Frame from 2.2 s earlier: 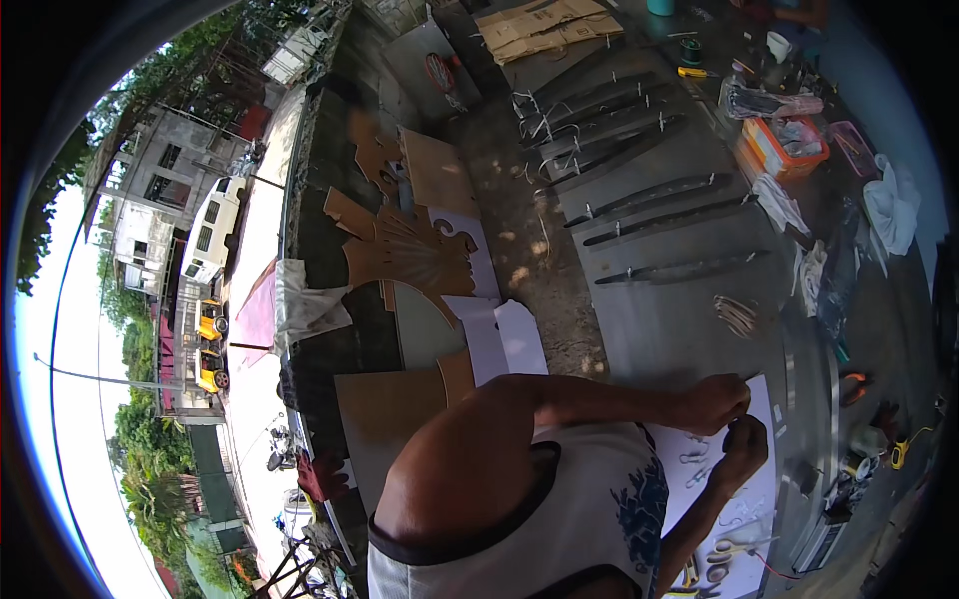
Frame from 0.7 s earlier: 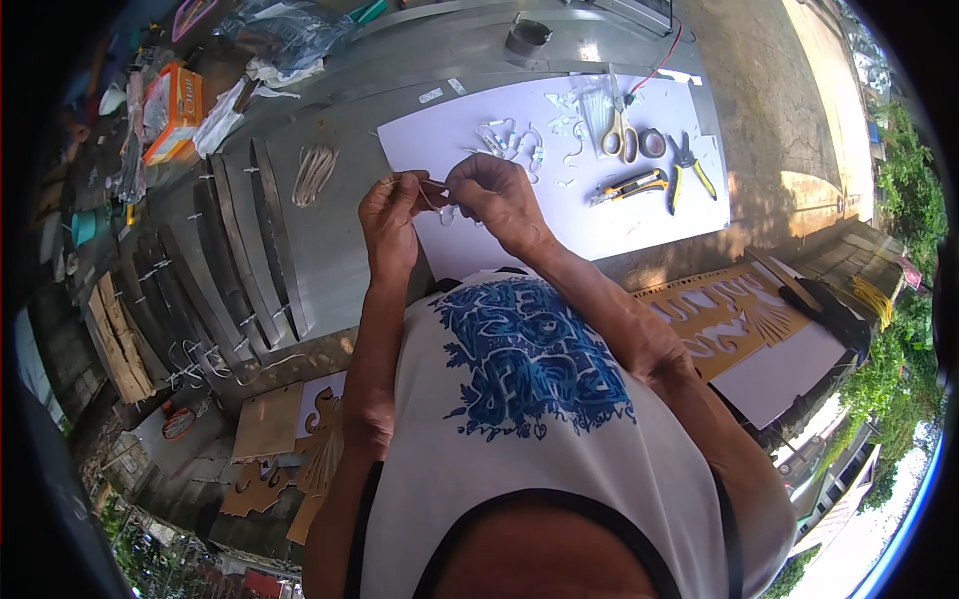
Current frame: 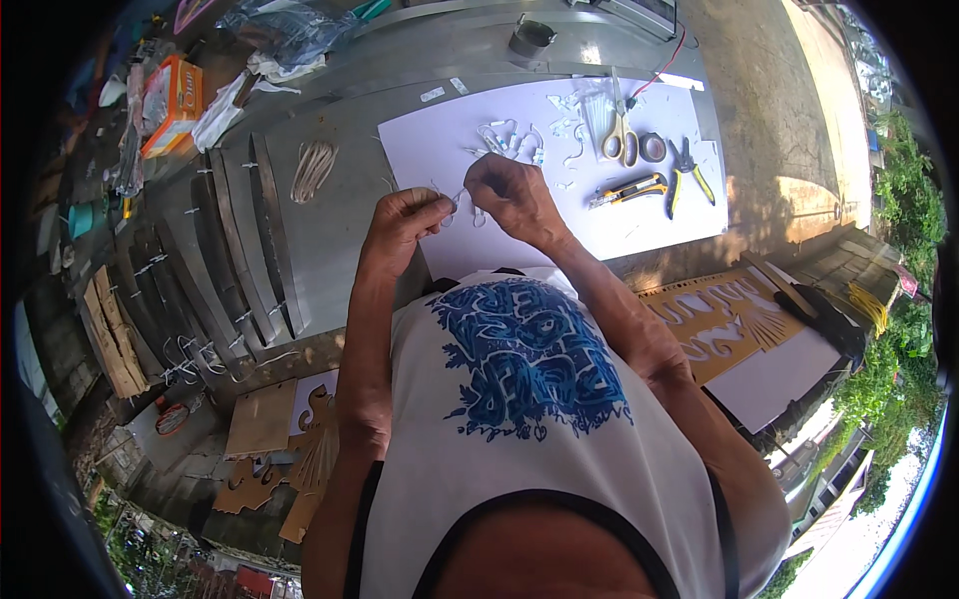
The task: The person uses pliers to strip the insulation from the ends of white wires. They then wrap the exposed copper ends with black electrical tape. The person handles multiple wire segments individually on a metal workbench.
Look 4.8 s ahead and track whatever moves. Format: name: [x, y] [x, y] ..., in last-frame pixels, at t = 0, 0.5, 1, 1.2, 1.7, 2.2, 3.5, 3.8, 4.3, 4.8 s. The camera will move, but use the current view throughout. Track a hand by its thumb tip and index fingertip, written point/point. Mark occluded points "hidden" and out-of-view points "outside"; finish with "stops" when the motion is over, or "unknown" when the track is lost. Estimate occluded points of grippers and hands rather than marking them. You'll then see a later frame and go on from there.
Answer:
yellow-handled wire stripper pliers: [686, 174] [686, 174] [676, 172] [681, 175] [635, 188] [380, 249] [384, 248] [382, 250] [379, 239] [342, 248]
thin white wire segment: [447, 198] [437, 178] [385, 157] [401, 162] [420, 162] [411, 165] hidden hidden hidden [383, 171]
left hand: [446, 204]/[451, 210] [442, 182]/[440, 184] [391, 156]/[392, 156] [406, 163]/[407, 162] [419, 165]/[421, 162] [417, 168]/[417, 159] [428, 181]/[425, 171] [425, 180]/[424, 173] [427, 174]/[427, 173] [401, 170]/[406, 168]
right hand: [480, 186]/[476, 184] [664, 187]/[689, 165] [668, 194]/[692, 175] [668, 190]/[692, 177] [669, 181]/[649, 179] [490, 209]/[474, 215] [494, 233]/[480, 221] [488, 230]/[477, 222] [477, 216]/[486, 209] [456, 199]/[451, 224]

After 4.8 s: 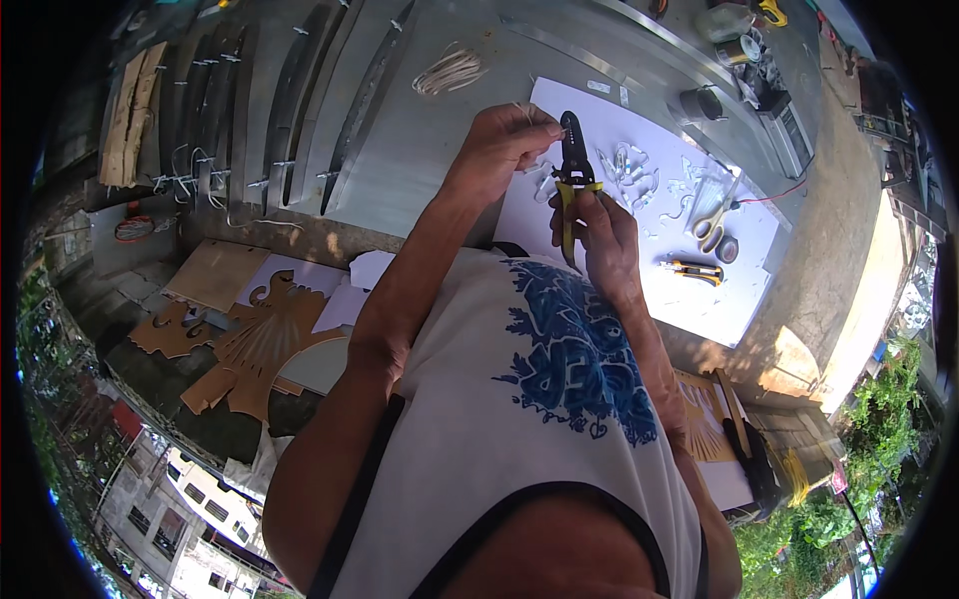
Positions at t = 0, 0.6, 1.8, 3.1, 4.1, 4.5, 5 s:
yellow-handled wire stripper pliers: [575, 175] [575, 122] [572, 186] [569, 194] [638, 141] [622, 151] [625, 157]
thin white wire segment: [539, 120] [541, 160] [528, 131] [524, 131] [462, 141] [437, 148] [406, 157]
thin white wire segment: hidden hidden hidden hidden hidden [485, 164] [484, 128]
left hand: [558, 131]/[560, 133] [560, 182]/[552, 179] [545, 141]/[544, 144] [538, 150]/[537, 156] [457, 111]/[474, 114] [470, 134]/[461, 109] [468, 144]/[467, 138]
right hand: [592, 190]/[562, 205] [553, 157]/[562, 149] [571, 211]/[559, 210] [564, 218]/[580, 224] [631, 155]/[611, 157] [608, 165]/[598, 165] [611, 172]/[601, 170]

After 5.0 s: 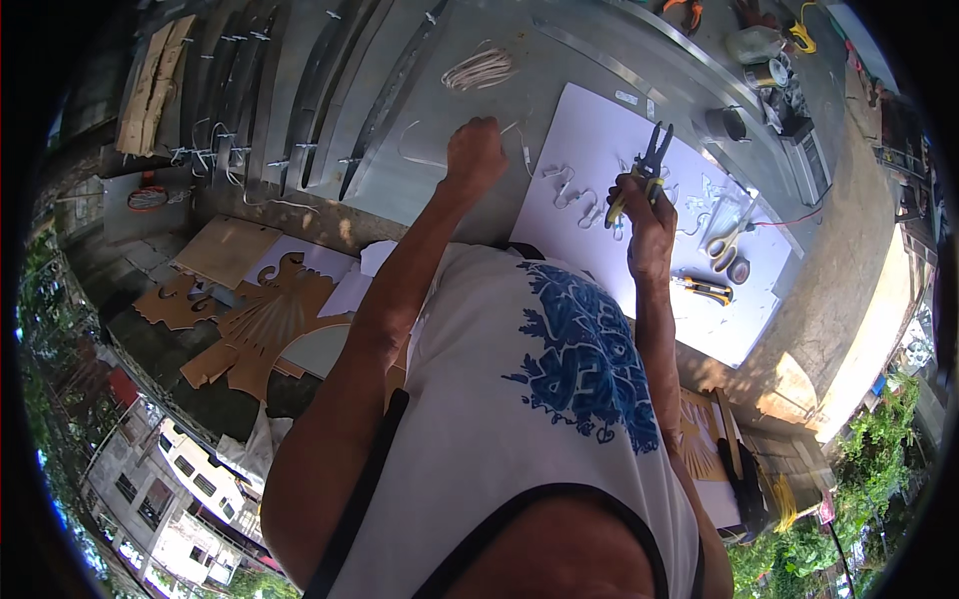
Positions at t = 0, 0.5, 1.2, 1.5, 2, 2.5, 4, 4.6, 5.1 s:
yellow-handled wire stripper pliers: [646, 171] [608, 134] [602, 149] [612, 151] [629, 145] [617, 186] [607, 189] [604, 183] [608, 155]
thin white wire segment: [508, 129] [556, 127] [569, 162] [583, 153] [590, 168] [573, 122] [578, 137] [568, 122] [565, 120]
left hand: [490, 143]/[490, 137] [526, 156]/[524, 151] [576, 168]/[583, 160] [582, 178]/[582, 174] [590, 181]/[587, 173] [571, 126]/[568, 124] [584, 145]/[585, 135] [581, 133]/[582, 137] [561, 120]/[564, 129]
right hand: [631, 184]/[621, 181] [595, 145]/[592, 159] [589, 182]/[590, 176] [607, 178]/[613, 164] [608, 175]/[627, 155] [614, 212]/[597, 210] [593, 218]/[606, 228] [593, 206]/[608, 213] [595, 166]/[584, 182]

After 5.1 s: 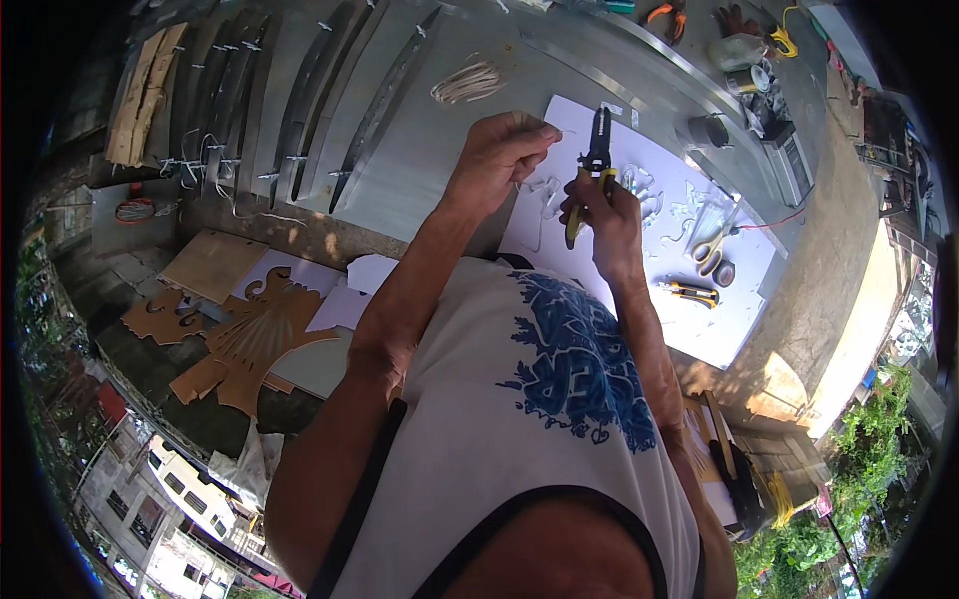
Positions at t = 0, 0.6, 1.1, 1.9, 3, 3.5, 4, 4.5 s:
yellow-handled wire stripper pliers: [595, 165] [588, 131] [622, 142] [578, 193] [579, 195] [580, 196] [578, 197] [584, 183]
thin white wire segment: [554, 132] [545, 161] [548, 149] [543, 143] [543, 147] [544, 148] [541, 147] [548, 138]
left hand: [549, 132]/[552, 140] [554, 174]/[550, 183] [545, 157]/[544, 155] [559, 152]/[550, 153] [556, 154]/[552, 156] [560, 154]/[555, 156] [556, 155]/[551, 158] [555, 145]/[564, 154]
right hand: [583, 177]/[572, 193] [563, 165]/[570, 148] [607, 170]/[594, 165] [575, 220]/[569, 221] [573, 221]/[588, 233] [573, 221]/[587, 229] [570, 221]/[584, 224] [591, 196]/[586, 205]

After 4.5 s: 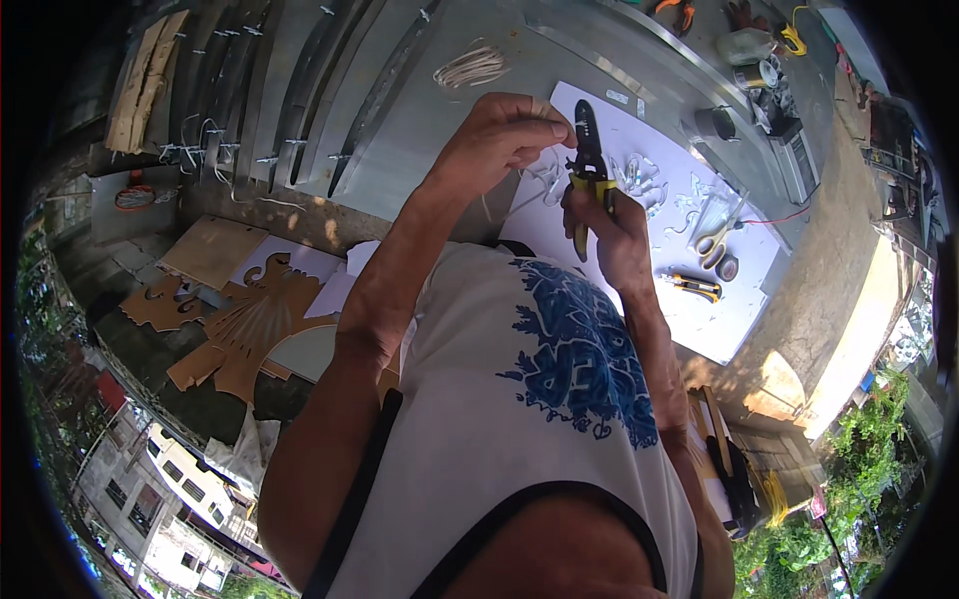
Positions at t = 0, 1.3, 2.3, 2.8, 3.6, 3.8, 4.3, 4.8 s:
yellow-handled wire stripper pliers: [589, 169] [746, 290] stops
thin white wire segment: [553, 123] [584, 229] [631, 286] [597, 218] [457, 171] [548, 203] [561, 189] [513, 167]
left hand: [560, 129]/[569, 140] [586, 217]/[584, 220] [621, 281]/[619, 274] [585, 223]/[579, 224] [389, 93]/[403, 96] [439, 107]/[430, 84] [548, 185]/[553, 162] [491, 164]/[488, 158]
right hand: [595, 183]/[590, 192] [664, 253]/[686, 231] [661, 295]/[649, 305] [602, 239]/[612, 234] [548, 234]/[540, 234] [569, 232]/[561, 233] [580, 172]/[548, 205] [557, 173]/[546, 145]

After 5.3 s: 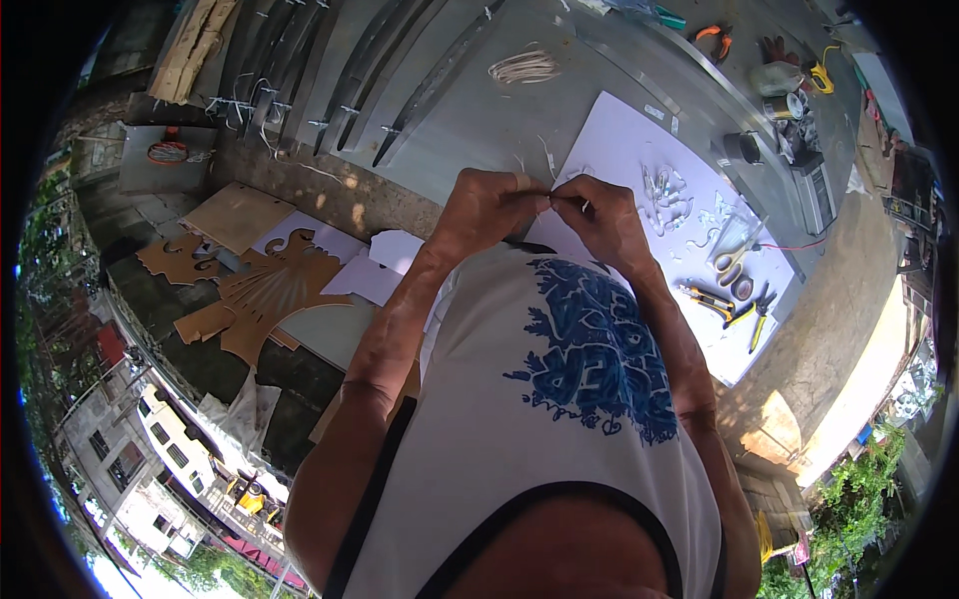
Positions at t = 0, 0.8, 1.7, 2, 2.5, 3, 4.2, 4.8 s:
thin white wire segment: [545, 151] [547, 149] [659, 181] [649, 169] [659, 187] [664, 194] [674, 211] [668, 218]
thin white wire segment: [545, 195] [518, 169] [647, 175] [637, 168] [646, 183] [650, 198] [663, 211] [657, 218]
left hand: [540, 202]/[543, 191] [485, 149]/[491, 154] [651, 169]/[656, 178] [646, 170]/[645, 175] [651, 192]/[648, 193] [656, 191]/[652, 187] [668, 219]/[666, 215] [661, 223]/[660, 222]
right hand: [560, 203]/[562, 196] [552, 159]/[559, 154] [644, 190]/[638, 185] [682, 197]/[680, 180] [675, 202]/[674, 189] [685, 213]/[680, 199] [690, 220]/[687, 209] [682, 226]/[674, 218]

